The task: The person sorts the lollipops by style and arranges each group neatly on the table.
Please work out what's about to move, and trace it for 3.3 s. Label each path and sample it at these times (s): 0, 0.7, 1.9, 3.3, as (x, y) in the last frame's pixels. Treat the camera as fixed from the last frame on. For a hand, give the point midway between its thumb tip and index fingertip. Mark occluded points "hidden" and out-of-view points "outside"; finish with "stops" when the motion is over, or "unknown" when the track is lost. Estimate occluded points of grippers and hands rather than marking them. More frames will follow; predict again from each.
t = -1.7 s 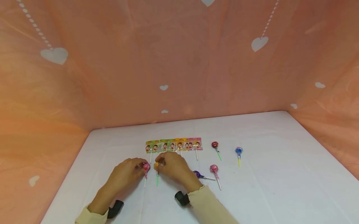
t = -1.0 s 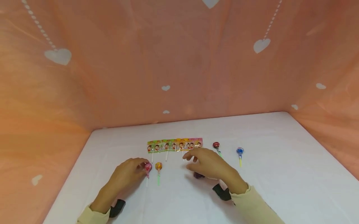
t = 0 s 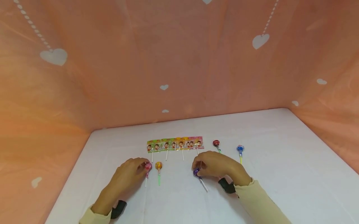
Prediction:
purple lollipop with white stick: (197, 174) (198, 175) (196, 176) (190, 169)
right hand: (194, 173) (196, 174) (193, 175) (188, 169)

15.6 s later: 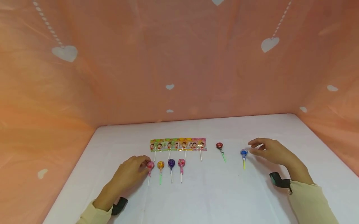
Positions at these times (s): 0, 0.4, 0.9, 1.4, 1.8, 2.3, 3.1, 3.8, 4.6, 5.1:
blue lollipop with yellow stick: (244, 155) (244, 155) (243, 156) (245, 156) (244, 156) (242, 156) (240, 157) (240, 152) (225, 153) (212, 156)
right hand: (247, 149) (244, 153) (241, 154) (243, 155) (239, 155) (238, 155) (237, 156) (236, 151) (223, 152) (209, 155)

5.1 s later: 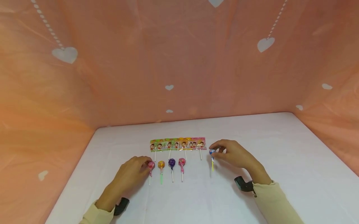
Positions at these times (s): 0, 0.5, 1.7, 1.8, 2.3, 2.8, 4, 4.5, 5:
blue lollipop with yellow stick: (212, 154) (202, 157) (192, 163) stops
right hand: (209, 153) (199, 157) (189, 160) (190, 159) (208, 148) (215, 144) (216, 148) (213, 148) (212, 147)

